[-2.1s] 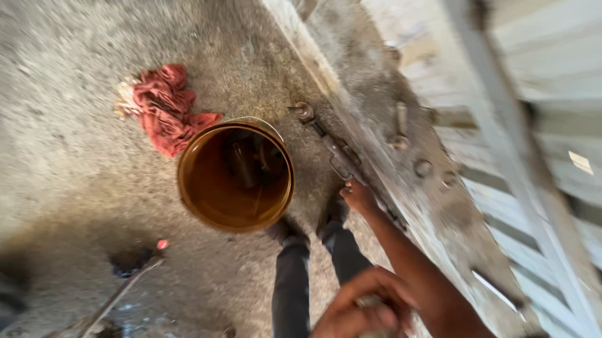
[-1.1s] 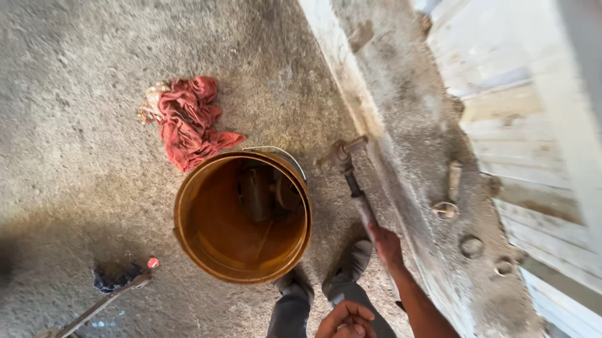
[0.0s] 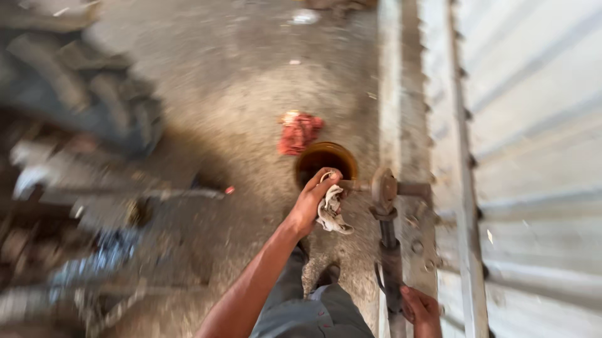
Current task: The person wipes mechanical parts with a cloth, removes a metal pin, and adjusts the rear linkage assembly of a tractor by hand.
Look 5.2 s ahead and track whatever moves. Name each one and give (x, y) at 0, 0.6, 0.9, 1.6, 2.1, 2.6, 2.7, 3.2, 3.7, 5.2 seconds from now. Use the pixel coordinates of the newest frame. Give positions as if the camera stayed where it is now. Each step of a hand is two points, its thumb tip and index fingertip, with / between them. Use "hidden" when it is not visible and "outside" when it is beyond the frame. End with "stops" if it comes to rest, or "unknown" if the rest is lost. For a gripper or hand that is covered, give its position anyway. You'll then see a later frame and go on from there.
metal top link arm: (392, 277) (256, 283) (68, 306) outside outside outside outside outside outside outside
off-white wiping cloth: (332, 210) outside outside outside outside outside outside outside outside outside
thick metal hitch pin: (381, 188) (156, 263) (8, 266) outside outside outside outside outside outside outside
left hand: (333, 177)/(339, 178) outside outside unknown
right hand: (405, 286)/(405, 300) (302, 238)/(311, 248) (164, 234)/(185, 240) outside outside outside outside outside outside outside

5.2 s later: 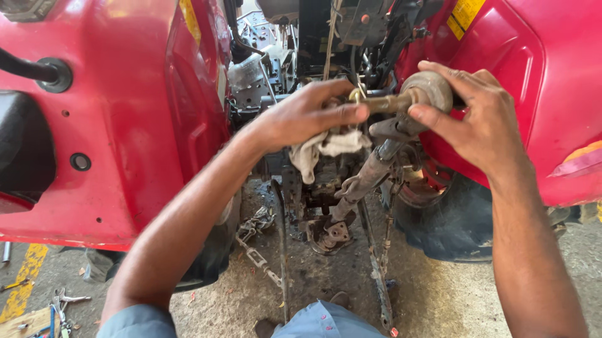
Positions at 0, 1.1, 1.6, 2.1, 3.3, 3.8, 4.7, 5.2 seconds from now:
metal top link arm: (369, 175) (371, 177) (371, 180) (366, 183) (395, 170) (385, 152) (401, 125) (392, 157)
off-white wiping cloth: (323, 148) (333, 139) (337, 132) (283, 173) (325, 165) (293, 132) (389, 154) (375, 176)
thick metal hitch pin: (406, 101) (401, 102) (397, 100) (371, 103) (431, 78) (435, 77) (403, 77) (407, 90)
brass ring linchpin: (358, 92) (348, 85) (334, 84) (313, 112) (327, 137) (308, 112) (327, 125) (327, 125)
left hand: (361, 118)/(349, 117) (363, 109)/(345, 86) (358, 101)/(321, 90) (294, 94)/(294, 122) (320, 132)/(319, 127) (306, 108)/(309, 106) (397, 123)/(392, 95) (403, 116)/(398, 107)
right hand: (411, 115)/(426, 67) (396, 123)/(408, 72) (391, 121)/(411, 63) (370, 125)/(391, 67) (428, 96)/(449, 58) (432, 97)/(459, 64) (402, 101)/(436, 72) (417, 141)/(443, 80)

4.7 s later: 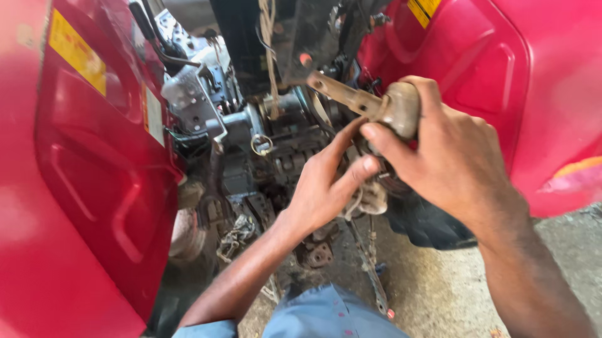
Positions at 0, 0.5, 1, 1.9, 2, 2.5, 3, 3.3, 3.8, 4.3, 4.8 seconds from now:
metal top link arm: (376, 164) (372, 214) (348, 214) (340, 226) (331, 205) (382, 198) (392, 272) (379, 270) (374, 270) (370, 274) (369, 279)
off-white wiping cloth: (368, 199) (355, 232) (313, 223) (295, 312) outside outside (296, 264) (283, 243) (281, 227) (291, 219) (295, 215)
thick metal hitch pin: (369, 105) (377, 129) (358, 127) (327, 185) (296, 211) outside (294, 222) (291, 211) (292, 203) (295, 199) (289, 211)
left hand: (370, 163)/(358, 121) (377, 165)/(368, 136) (365, 159)/(335, 140) (328, 245)/(281, 181) (305, 272)/(239, 197) outside (291, 240)/(290, 229) (285, 223)/(282, 214) (283, 211)/(281, 204) (285, 199)/(286, 200) (272, 206)/(279, 214)
right hand: (372, 137)/(408, 93) (401, 210)/(420, 112) (349, 220)/(349, 178) (315, 219)/(328, 184) (318, 216)/(326, 177) (374, 218)/(377, 188) (381, 288)/(388, 272) (370, 281)/(380, 262) (366, 281)/(378, 267) (362, 284)/(375, 266) (361, 289)/(375, 271)

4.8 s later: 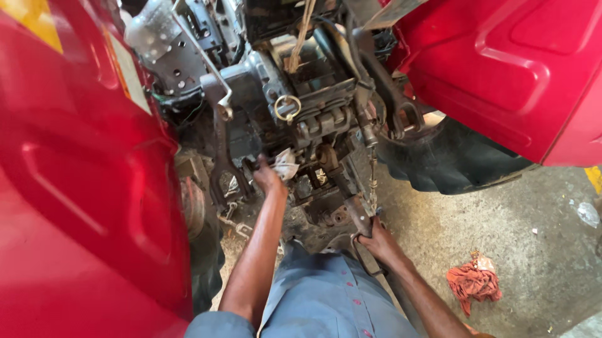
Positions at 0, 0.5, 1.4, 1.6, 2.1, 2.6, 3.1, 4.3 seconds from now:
metal top link arm: (365, 225) (359, 228) (355, 219) (353, 219) (349, 218) (348, 217) (352, 217) (353, 227)
off-white wiping cloth: (285, 165) (279, 163) (280, 172) (287, 179) (285, 190) (286, 190) (300, 189) (372, 299)
thick metal hitch pin: (277, 161) (270, 158) (271, 163) (277, 158) (285, 158) (281, 157) (290, 155) (292, 148)
left hand: (258, 157)/(266, 164) (254, 151)/(253, 157) (257, 156)/(255, 158) (262, 156)/(260, 163) (274, 161)/(272, 166) (289, 168)/(283, 167) (296, 168)/(279, 154) (380, 271)/(372, 273)
right hand: (357, 236)/(370, 217) (352, 237)/(370, 219) (347, 226)/(362, 206) (346, 227)/(360, 207) (342, 228)/(357, 209) (343, 229)/(359, 211) (345, 226)/(360, 208) (346, 231)/(360, 205)

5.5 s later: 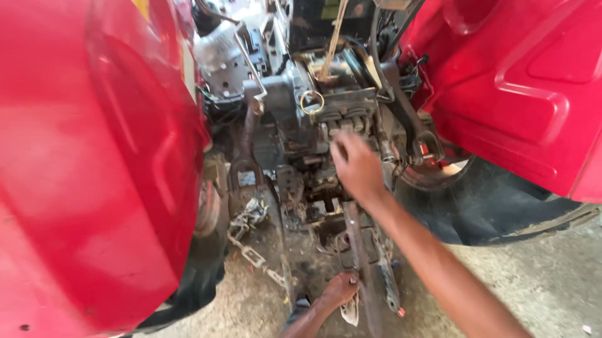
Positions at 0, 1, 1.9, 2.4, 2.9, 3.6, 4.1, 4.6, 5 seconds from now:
metal top link arm: (357, 244) (354, 239) (349, 255) (349, 252) stops
off-white wiping cloth: (350, 308) (337, 236) (340, 257) hidden hidden hidden hidden hidden hidden
brass ring linchpin: (311, 102) (339, 158) (363, 176) (372, 184) (352, 174) (351, 163) (350, 163) (344, 161) (345, 161)
left hand: (360, 284)/(358, 279) (329, 216)/(327, 206) (352, 228)/(334, 228) (353, 227)/(332, 223) (351, 226)/(335, 219) stops
right hand: (335, 146)/(339, 135) (345, 168)/(344, 172) (383, 147)/(372, 151) (376, 179)/(374, 173) (358, 186)/(355, 178) (357, 176)/(354, 169) (343, 181)/(346, 173) (337, 179)/(345, 174) (340, 176)/(346, 170)

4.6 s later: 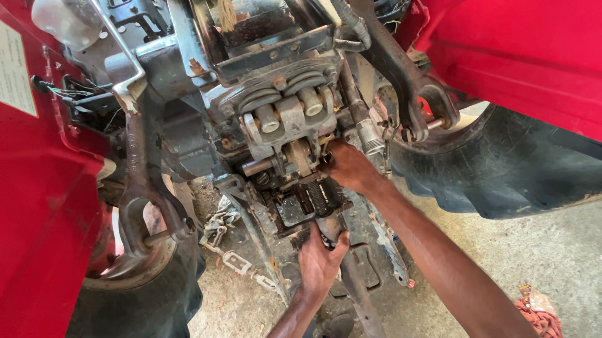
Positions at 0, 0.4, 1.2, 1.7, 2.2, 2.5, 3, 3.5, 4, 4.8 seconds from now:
metal top link arm: (348, 268) (346, 265) (346, 261) (346, 262) (345, 257) (346, 260) (337, 259) (343, 270) (340, 285) (328, 333)
off-white wiping cloth: hidden hidden hidden hidden hidden hidden hidden (327, 272) (292, 310) outside
brass ring linchpin: (325, 152) (326, 151) (324, 144) (337, 137) (325, 143) (325, 143) (325, 143) (325, 143) (325, 143) hidden
left hand: (345, 235)/(327, 229) (345, 235)/(326, 227) (344, 232)/(326, 226) (345, 232)/(326, 225) (341, 229)/(325, 224) (342, 230)/(324, 226) (336, 231)/(317, 228) (339, 237)/(332, 234) (266, 291)/(267, 276) outside
right hand: (318, 170)/(328, 159) (322, 163)/(329, 152) (325, 161)/(333, 130) (326, 151)/(332, 128) (372, 111)/(352, 113) (381, 99)/(356, 109) (389, 81)/(370, 86) (356, 315)/(368, 301) outside/(367, 331) outside

